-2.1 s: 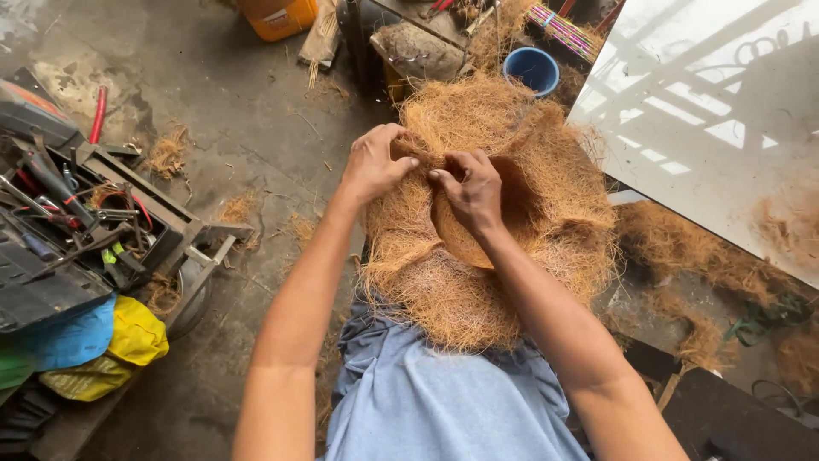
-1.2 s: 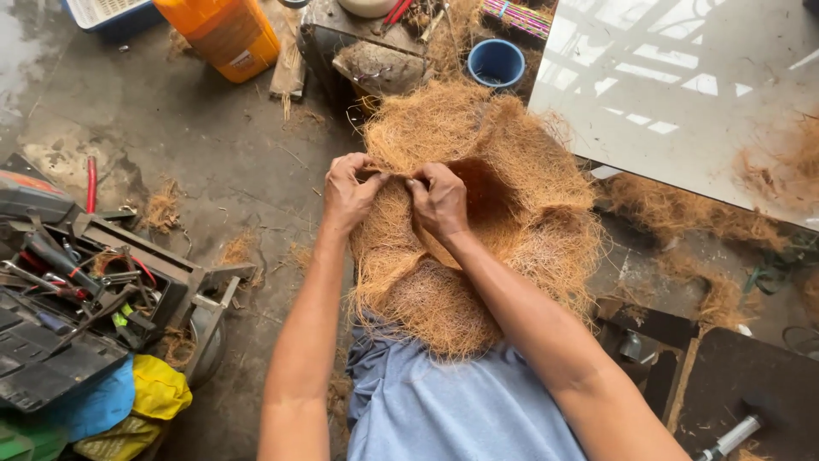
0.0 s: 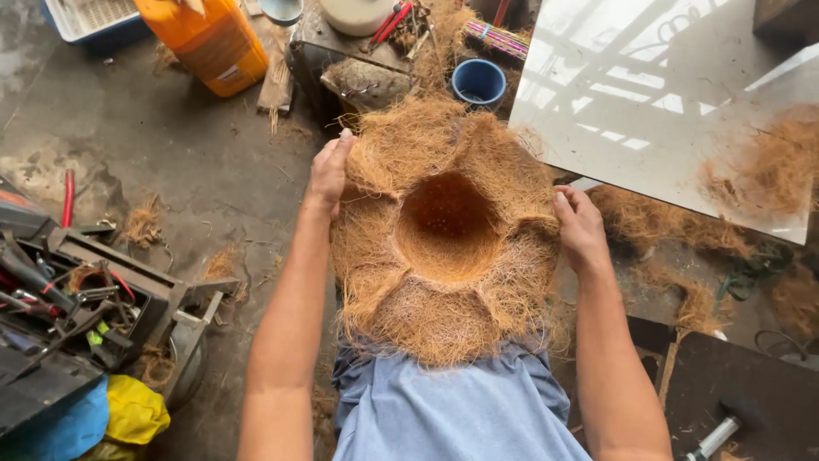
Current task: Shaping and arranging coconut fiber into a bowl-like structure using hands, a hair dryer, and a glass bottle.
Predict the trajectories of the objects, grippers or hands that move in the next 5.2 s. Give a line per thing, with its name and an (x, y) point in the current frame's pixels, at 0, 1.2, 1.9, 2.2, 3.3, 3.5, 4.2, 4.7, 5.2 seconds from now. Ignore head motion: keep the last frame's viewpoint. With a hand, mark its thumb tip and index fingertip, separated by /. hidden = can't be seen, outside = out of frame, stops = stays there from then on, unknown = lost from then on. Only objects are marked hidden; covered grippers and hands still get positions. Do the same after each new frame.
flower-shaped coconut fiber bowl: (448, 228) (460, 252) (456, 243) (457, 243) (462, 240) (459, 242) (463, 239) (458, 240) (460, 246)
left hand: (352, 130)/(359, 141) (367, 244)/(348, 228) (368, 244)/(351, 211) (377, 250)/(358, 216) (371, 229)/(350, 209) (366, 213)/(349, 201) (352, 208)/(348, 190) (340, 180)/(337, 177) (386, 190)/(379, 184)
right hand: (556, 197)/(554, 192) (431, 147)/(425, 138) (399, 227)/(390, 215) (395, 242)/(389, 222) (388, 233)/(390, 228) (383, 233)/(388, 229) (382, 227)/(388, 224) (565, 187)/(570, 173) (563, 246)/(566, 229)

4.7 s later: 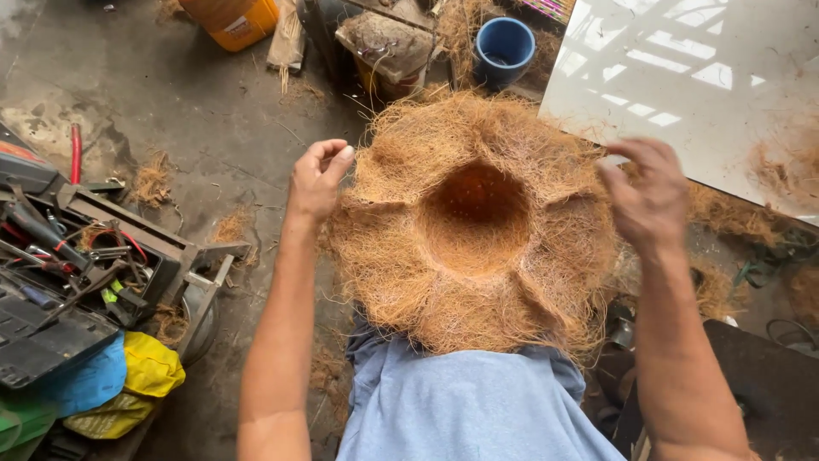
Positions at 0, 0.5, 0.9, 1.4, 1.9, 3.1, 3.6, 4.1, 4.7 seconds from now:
flower-shaped coconut fiber bowl: (473, 220) (476, 227) (491, 221) (468, 227) (473, 222) (478, 221) (479, 222) stops
left hand: (352, 154)/(348, 151) (400, 166)/(393, 159) (384, 214)/(379, 206) (398, 185)/(361, 153) (404, 194)/(406, 169) (391, 185)/(396, 154) (396, 167)/(403, 145) (397, 150)/(394, 119) (411, 177)/(410, 167)
right hand: (592, 167)/(599, 152) (583, 229)/(587, 211) (569, 158)/(564, 151) (537, 144)/(530, 118) (442, 184)/(437, 161) (426, 186)/(431, 170) (422, 180)/(427, 173) (424, 181)/(427, 177) (424, 183)/(427, 180)

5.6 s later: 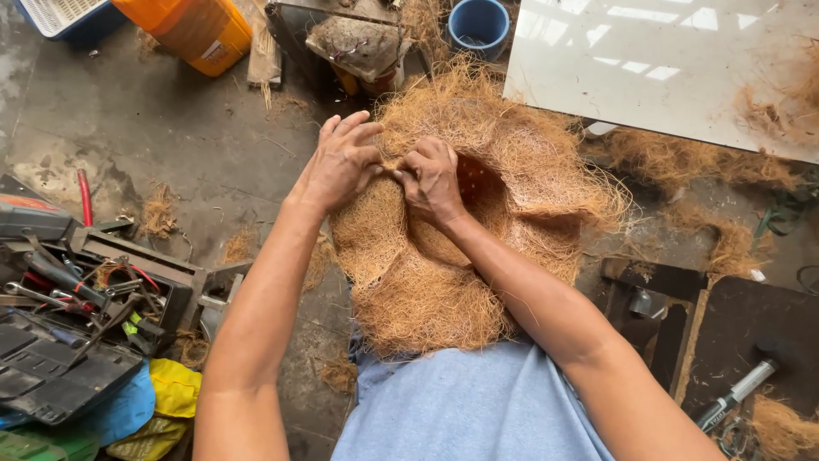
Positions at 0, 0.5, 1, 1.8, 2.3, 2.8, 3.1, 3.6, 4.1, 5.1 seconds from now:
flower-shaped coconut fiber bowl: (458, 211) (485, 199) (534, 190) (567, 222) (562, 224) (562, 206) (556, 201) (568, 196) (560, 193) (551, 196)
left hand: (378, 170)/(376, 166) (368, 162)/(352, 142) (415, 153)/(414, 151) (480, 298)/(455, 288) (520, 318)/(511, 302) (555, 299)/(559, 297) (567, 268)/(591, 267) (631, 230)/(642, 201) (631, 231)/(643, 205) (641, 230)/(645, 215)
right hand: (391, 171)/(398, 170) (614, 144)/(617, 132) (648, 141)/(648, 125) (710, 275)/(708, 291) (563, 329)/(591, 330) (678, 281)/(680, 283) (675, 257)/(682, 239) (659, 246)/(667, 257) (649, 247)/(672, 271) (710, 230)/(721, 216)

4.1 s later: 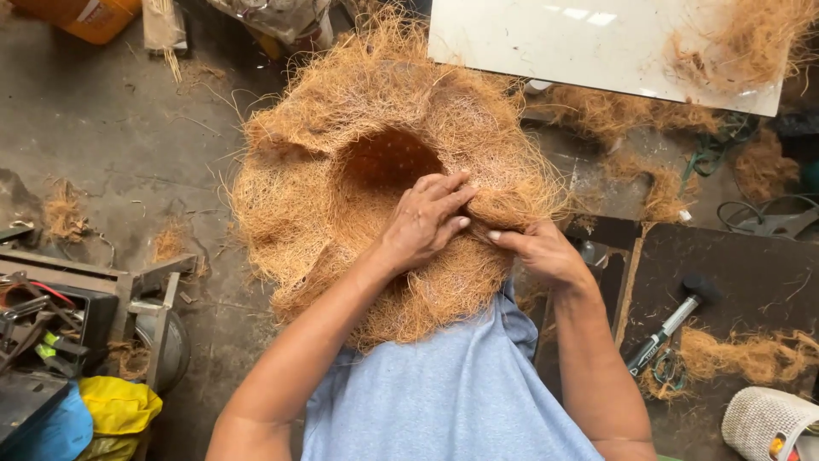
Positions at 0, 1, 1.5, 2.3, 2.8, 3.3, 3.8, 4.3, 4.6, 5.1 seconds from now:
flower-shaped coconut fiber bowl: (389, 188) (383, 192) (381, 193) (383, 189) (385, 190) (378, 189) (380, 203) (372, 225) (368, 236) (372, 233)
left hand: (466, 219)/(476, 190) (478, 216)/(482, 199) (466, 207)/(460, 194) (456, 201)/(454, 200) (456, 203)/(456, 196) (457, 207)/(455, 199) (351, 299)/(357, 273) (230, 301)/(223, 278) (243, 276)/(219, 252) (248, 277)/(222, 245)
right hand: (484, 232)/(505, 255) (528, 213)/(537, 197) (482, 206)/(482, 188) (474, 201)/(481, 197) (487, 206)/(491, 194) (493, 205)/(499, 186) (439, 321)/(431, 270) (490, 278)/(490, 261) (550, 194)/(533, 184) (513, 192)/(512, 168)

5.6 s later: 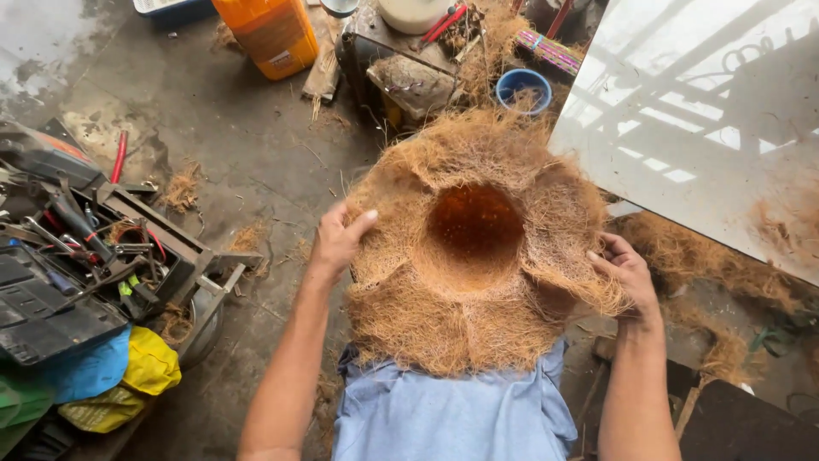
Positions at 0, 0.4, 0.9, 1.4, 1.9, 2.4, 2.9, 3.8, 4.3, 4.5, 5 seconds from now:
flower-shaped coconut fiber bowl: (471, 241) (465, 246) (472, 240) (467, 235) (486, 227) (606, 120) (669, 117) (698, 139) (698, 139) (654, 117) (727, 188)
left hand: (380, 216)/(370, 209) (384, 213)/(376, 211) (401, 183)/(391, 157) (395, 183)/(390, 169) (371, 204)/(364, 176) (436, 16)/outside (548, 144)/(520, 116) (599, 222)/(616, 189) (544, 192)/(554, 175) (503, 141)/(503, 132) (546, 254)/(547, 262)
right hand: (595, 256)/(598, 236) (584, 258)/(587, 238) (626, 223)/(628, 204) (572, 217)/(585, 202) (606, 237)/(599, 232) (660, 248)/(694, 231) (643, 234)/(642, 235) (615, 266)/(662, 236) (620, 270)/(642, 249) (644, 306)/(684, 294) (668, 450)/(698, 455)

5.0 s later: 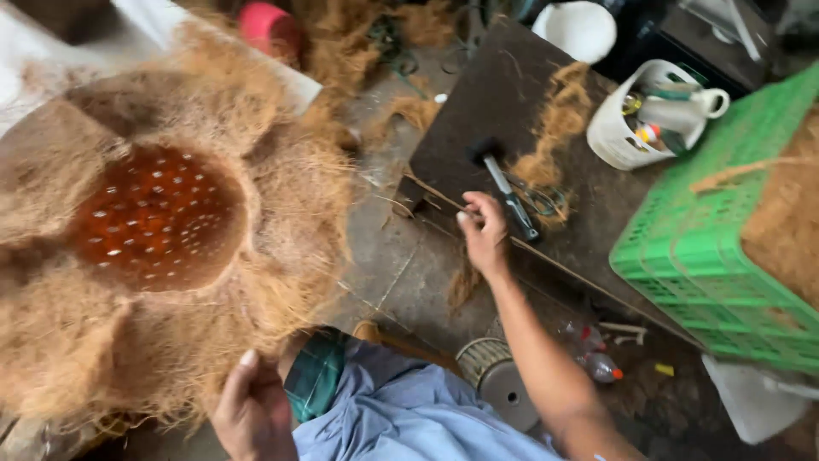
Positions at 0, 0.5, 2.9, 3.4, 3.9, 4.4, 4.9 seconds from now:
flower-shaped coconut fiber bowl: (160, 220) (313, 178) (97, 361) (179, 443) (215, 399) (265, 453) outside
green glass bottle: hidden hidden (245, 53) (282, 364) (271, 440) (330, 445) (366, 415)
left hand: (248, 360)/(257, 359) (358, 332)/(352, 325) (304, 370)/(295, 351) (360, 420)/(346, 406) (388, 413)/(368, 415) (417, 430)/(405, 417) outside
right hand: (464, 221)/(466, 200) (520, 156)/(515, 150) (419, 118)/(317, 135) (354, 394)/(322, 346) (316, 428)/(274, 394) (377, 440)/(334, 410) (422, 408)/(377, 392)

